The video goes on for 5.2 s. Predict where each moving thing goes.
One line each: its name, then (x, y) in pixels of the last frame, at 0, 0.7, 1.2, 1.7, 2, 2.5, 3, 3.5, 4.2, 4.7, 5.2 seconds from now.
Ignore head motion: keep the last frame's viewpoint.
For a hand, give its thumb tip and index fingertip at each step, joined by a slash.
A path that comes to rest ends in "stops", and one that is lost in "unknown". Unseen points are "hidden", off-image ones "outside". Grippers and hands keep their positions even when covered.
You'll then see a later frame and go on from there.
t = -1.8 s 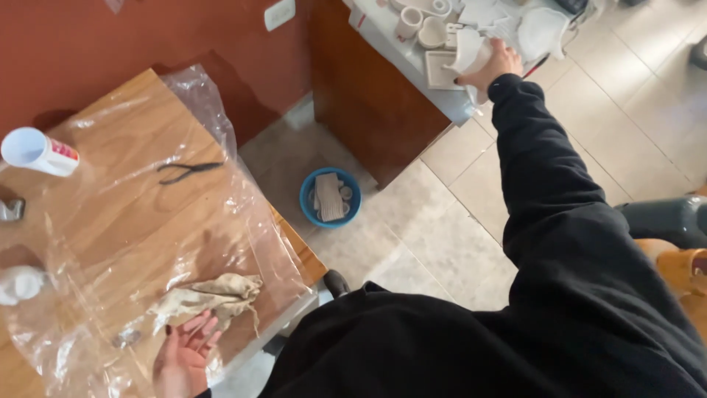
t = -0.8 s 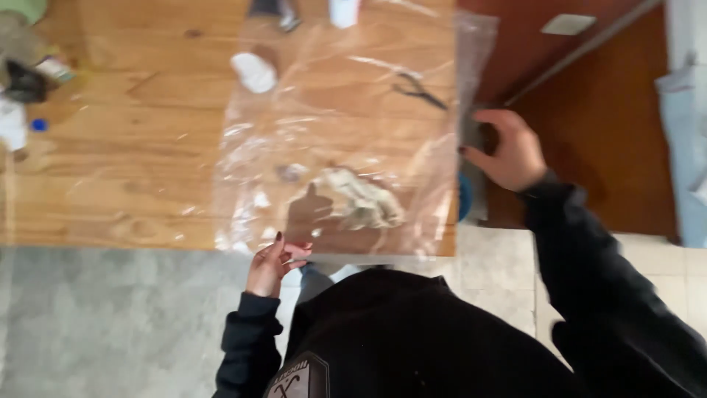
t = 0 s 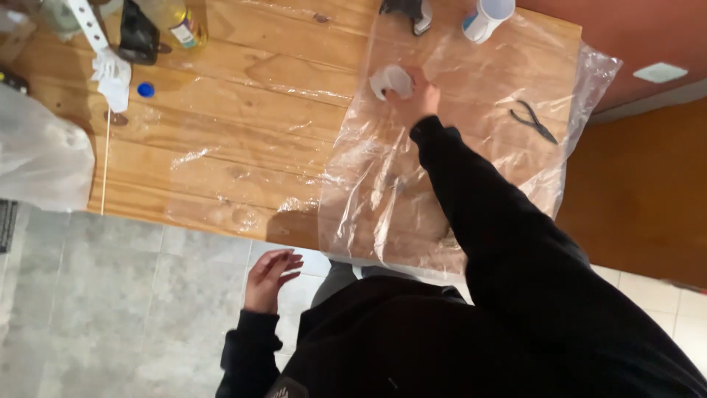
white silicone mold with plaster figurine: (391, 83) (371, 196) (366, 198) (367, 195) (369, 196) (369, 200) (370, 199) (377, 201) stops
left hand: (281, 260)/(287, 253) (364, 205)/(367, 210) (359, 196)/(356, 205) (357, 199)/(357, 206) (353, 203)/(352, 211) (360, 206)/(360, 212) (360, 190)/(350, 193) (355, 188)/(357, 199) (368, 206)/(365, 220) (374, 192)/(361, 195) (365, 195)/(360, 201)
right hand: (385, 89)/(399, 67) (368, 205)/(372, 181) (377, 190)/(382, 187) (381, 184)/(383, 187) (386, 180)/(389, 181) (380, 185)/(389, 185) (382, 194)/(387, 207) (396, 190)/(397, 204) (392, 187)/(398, 199) (382, 198)/(390, 203) (390, 196)/(393, 201)

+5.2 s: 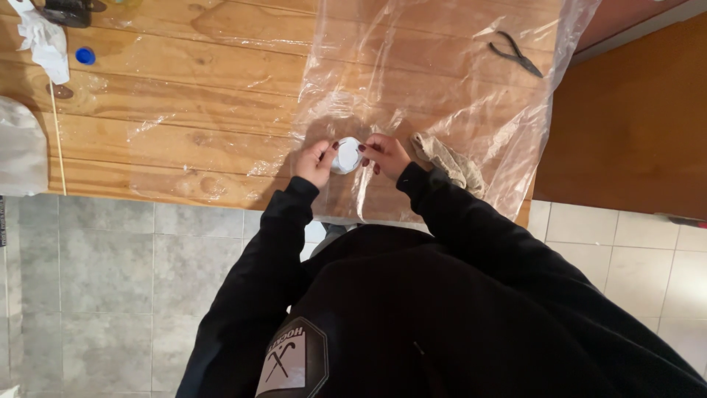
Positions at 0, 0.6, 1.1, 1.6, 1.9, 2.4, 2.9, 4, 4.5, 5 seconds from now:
white silicone mold with plaster figurine: (346, 155) (343, 160) (351, 152) (350, 144) (355, 150) (361, 147) (351, 145) (359, 155) (360, 162) (362, 148)
left hand: (334, 149)/(330, 157) (328, 155)/(320, 150) (330, 152)/(333, 149) (322, 144)/(324, 146) (333, 152)/(330, 147) (345, 159)/(338, 151) (333, 148)/(323, 143) (333, 158)/(333, 149) (338, 172)/(328, 171) (346, 171)/(336, 172)
right hand: (360, 147)/(364, 154) (360, 151)/(368, 147) (373, 141)/(372, 137) (378, 132)/(378, 129) (384, 130)/(384, 126) (390, 125)/(390, 120) (378, 131)/(377, 131) (388, 147)/(383, 142) (387, 163)/(385, 163) (399, 170)/(398, 162)

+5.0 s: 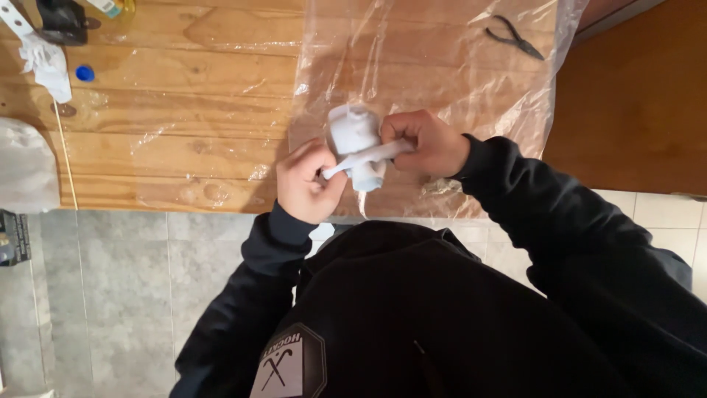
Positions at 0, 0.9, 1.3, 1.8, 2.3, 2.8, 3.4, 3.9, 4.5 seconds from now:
white silicone mold with plaster figurine: (357, 146) (348, 140) (358, 153) (348, 128) (350, 119) (365, 131) (355, 109) (361, 127) (377, 184)
left hand: (341, 170)/(331, 172) (328, 149)/(317, 122) (326, 159)/(326, 139) (334, 138)/(321, 107) (325, 138)/(321, 129) (324, 143)/(326, 132) (336, 140)/(331, 134) (329, 145)/(337, 98) (356, 178)/(348, 166)
right hand: (397, 165)/(395, 158) (384, 135)/(372, 123) (396, 139)/(391, 137) (382, 131)/(377, 113) (391, 122)/(384, 114) (408, 119)/(394, 121) (399, 124)/(394, 125) (387, 87)/(378, 86) (364, 146)/(353, 156)

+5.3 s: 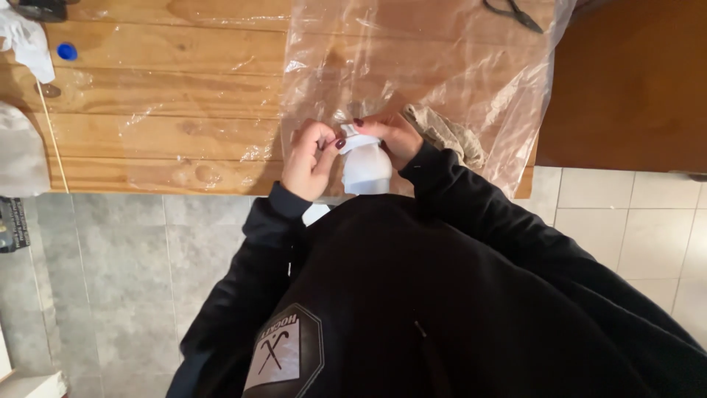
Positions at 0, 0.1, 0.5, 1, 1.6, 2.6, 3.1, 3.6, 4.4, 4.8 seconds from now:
white silicone mold with plaster figurine: (365, 161) (364, 161) (352, 176) (349, 179) (349, 188) (371, 205) (373, 204) (373, 205) (369, 200) (377, 183)
left hand: (339, 139)/(330, 138) (338, 144)/(330, 141) (343, 189)/(331, 158) (345, 180)/(321, 176) (335, 165)/(328, 173) (360, 186)/(349, 186) (359, 189)/(347, 188) (354, 196)/(345, 200) (343, 187)/(340, 185) (354, 201)/(340, 169)
right hand: (361, 122)/(351, 132) (358, 125)/(351, 134) (348, 140)/(343, 141) (343, 145)/(339, 144) (349, 167)/(339, 158) (393, 194)/(391, 181) (405, 200)/(394, 187) (406, 205)/(399, 192) (401, 197)/(400, 183) (415, 206)/(406, 164)

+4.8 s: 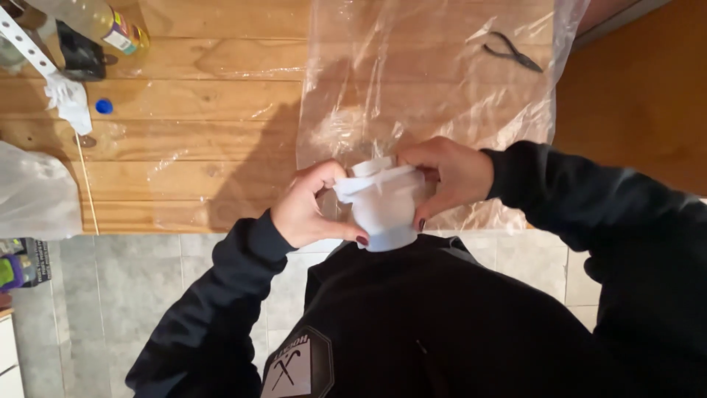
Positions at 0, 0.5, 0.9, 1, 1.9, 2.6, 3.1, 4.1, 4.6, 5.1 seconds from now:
white silicone mold with plaster figurine: (382, 205) (392, 226) (399, 246) (399, 248) (397, 247) (388, 213) (387, 223) (366, 178) (335, 71) (336, 35)
left hand: (360, 223)/(345, 192) (385, 270)/(356, 245) (384, 287)/(367, 241) (383, 288)/(368, 241) (386, 291)/(357, 251) (392, 253)/(359, 244) (389, 260)/(359, 226) (357, 183)/(350, 189) (320, 96)/(314, 98) (304, 66)/(298, 60)
right hand: (419, 226)/(410, 185) (436, 247)/(438, 221) (441, 265)/(420, 234) (445, 268)/(422, 237) (439, 275)/(410, 247) (419, 227)/(423, 220) (422, 236)/(407, 205) (382, 173)/(386, 171) (349, 113)/(370, 95) outside

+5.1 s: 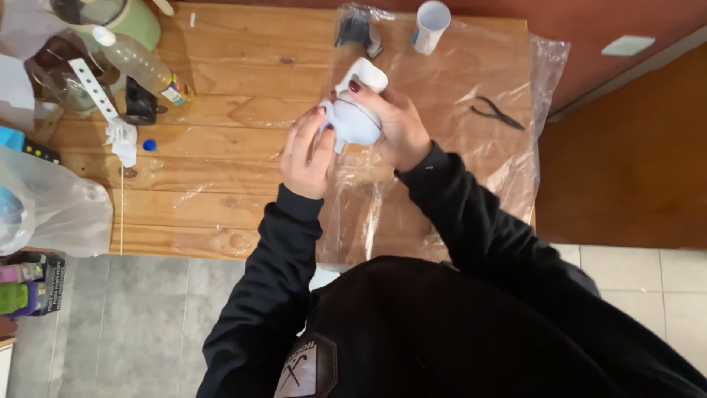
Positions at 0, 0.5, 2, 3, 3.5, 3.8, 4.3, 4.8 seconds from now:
white silicone mold with plaster figurine: (355, 111) (372, 106) (378, 135) (381, 95) (382, 119) (374, 122) (360, 138) (368, 133)
left hand: (329, 131)/(325, 126) (338, 143)/(326, 122) (345, 101)/(346, 93) (365, 104)/(350, 92) (372, 77)/(363, 80) (365, 57)/(351, 73) (369, 83)/(356, 91) (351, 159)/(344, 120)
right hand: (361, 87)/(348, 81) (407, 80)/(394, 53) (402, 111)/(381, 91) (393, 80)/(363, 80) (391, 128)/(364, 107) (408, 129)/(360, 114) (399, 137)/(350, 147) (419, 108)/(350, 138)

